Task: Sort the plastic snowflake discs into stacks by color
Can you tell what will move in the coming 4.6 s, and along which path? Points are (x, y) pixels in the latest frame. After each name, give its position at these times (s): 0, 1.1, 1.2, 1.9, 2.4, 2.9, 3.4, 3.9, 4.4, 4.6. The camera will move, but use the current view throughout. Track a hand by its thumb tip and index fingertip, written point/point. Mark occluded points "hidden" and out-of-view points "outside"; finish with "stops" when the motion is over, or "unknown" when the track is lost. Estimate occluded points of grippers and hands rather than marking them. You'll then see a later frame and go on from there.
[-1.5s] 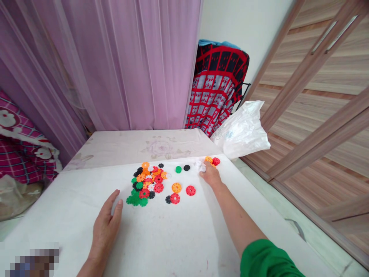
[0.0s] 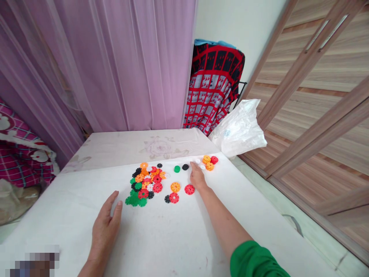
right hand: (193, 172)/(190, 162) (194, 173)/(188, 162) (194, 174)/(188, 163) (201, 172)/(205, 165) (203, 169)/(205, 162) (202, 159)/(200, 155) (198, 165)/(194, 161) (199, 161)/(198, 157) (202, 169)/(202, 163) (202, 170)/(201, 164)

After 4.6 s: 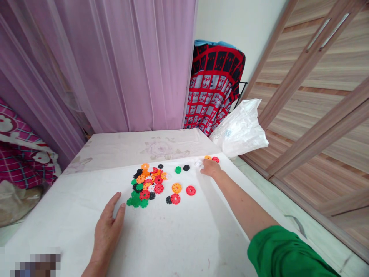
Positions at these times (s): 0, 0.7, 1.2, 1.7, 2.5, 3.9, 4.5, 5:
red snowflake disc: (175, 199) (175, 199) (175, 199) (190, 191) stops
black snowflake disc: (168, 200) (168, 200) (168, 200) (168, 200) (168, 200) (152, 213) stops
black snowflake disc: (152, 196) (152, 196) (152, 196) (152, 196) (152, 196) (152, 196) (153, 197) (151, 210)
left hand: (123, 204)/(119, 193) (124, 203)/(123, 193) (125, 212)/(126, 200) (127, 213)/(126, 200) (127, 212)/(126, 200) (126, 210)/(127, 198) (120, 210)/(120, 198) (121, 209)/(121, 198)
right hand: (204, 171)/(203, 165) (194, 191)/(193, 186) (174, 202)/(176, 200) (190, 198)/(192, 192) (192, 194)/(193, 190) (153, 213)/(151, 212) (154, 200)/(152, 198) (154, 209)/(153, 208)

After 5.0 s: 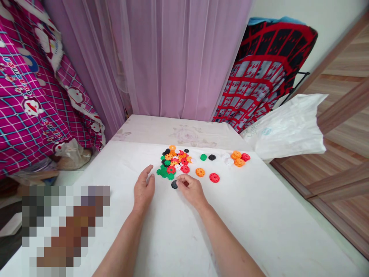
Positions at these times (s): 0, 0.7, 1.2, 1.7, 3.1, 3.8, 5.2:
black snowflake disc: (174, 185) (179, 182) (215, 153) (212, 157) hidden hidden hidden
black snowflake disc: (175, 182) (179, 182) (215, 152) (212, 156) stops
red snowflake disc: (185, 169) (185, 169) (185, 169) (185, 169) (185, 170) (214, 176) (214, 176)
right hand: (178, 183)/(176, 182) (179, 184)/(180, 184) (213, 155)/(216, 155) (214, 156)/(214, 155) (185, 175)/(186, 169) (214, 179)/(215, 176) (183, 172)/(180, 171)

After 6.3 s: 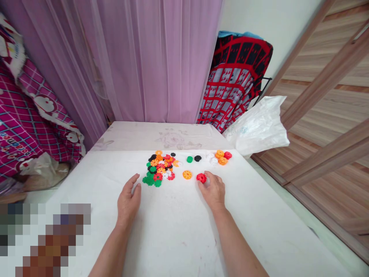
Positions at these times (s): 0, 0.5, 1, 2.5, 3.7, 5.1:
red snowflake disc: (171, 176) (171, 176) (171, 176) (202, 176) stops
orange snowflake disc: (176, 163) (176, 163) (176, 163) (176, 163) (176, 163) (188, 174)
right hand: (202, 180)/(203, 173) (201, 180)/(204, 173) (190, 179)/(189, 175) (204, 179)/(208, 168) (179, 174)/(179, 175) (189, 178)/(187, 172)

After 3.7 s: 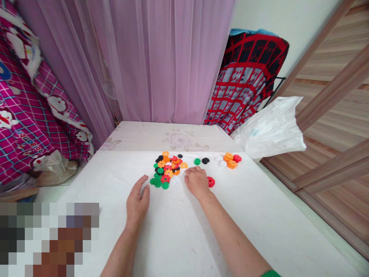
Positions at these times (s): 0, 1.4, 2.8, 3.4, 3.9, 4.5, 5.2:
orange snowflake disc: (184, 165) (196, 177) hidden hidden hidden hidden hidden
orange snowflake disc: hidden hidden (183, 172) (187, 167) (196, 176) stops
right hand: (187, 177)/(187, 177) (197, 181)/(195, 174) (187, 168)/(186, 165) (187, 170)/(189, 165) (199, 179)/(197, 174) (198, 181)/(196, 174) (185, 175)/(182, 172)

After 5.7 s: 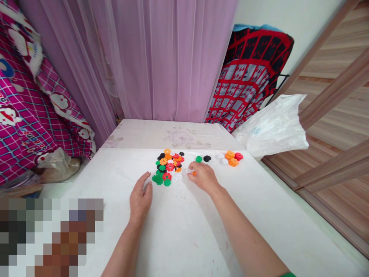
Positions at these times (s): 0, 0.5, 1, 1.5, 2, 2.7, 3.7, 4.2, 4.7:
white snowflake disc: (189, 172) (185, 181) (181, 187) hidden hidden hidden hidden hidden hidden
white snowflake disc: hidden (178, 176) (179, 175) (183, 188) (181, 188) (180, 191) (180, 191) hidden hidden
right hand: (189, 174)/(188, 170) (185, 179)/(182, 178) (182, 177)/(180, 172) (185, 191)/(181, 189) (183, 189)/(179, 187) (180, 194)/(176, 192) (185, 185)/(184, 181) (181, 193)/(180, 190) (180, 181)/(178, 178)

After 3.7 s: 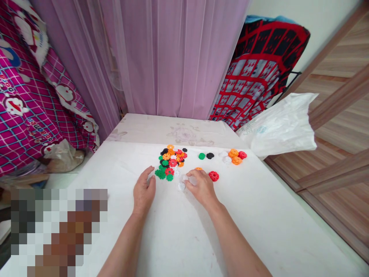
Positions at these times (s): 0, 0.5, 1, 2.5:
white snowflake disc: (177, 175) (177, 175) (181, 174) (182, 187)
right hand: (187, 180)/(187, 177) (183, 188)/(182, 185) (182, 177)/(180, 173) (194, 190)/(191, 190)

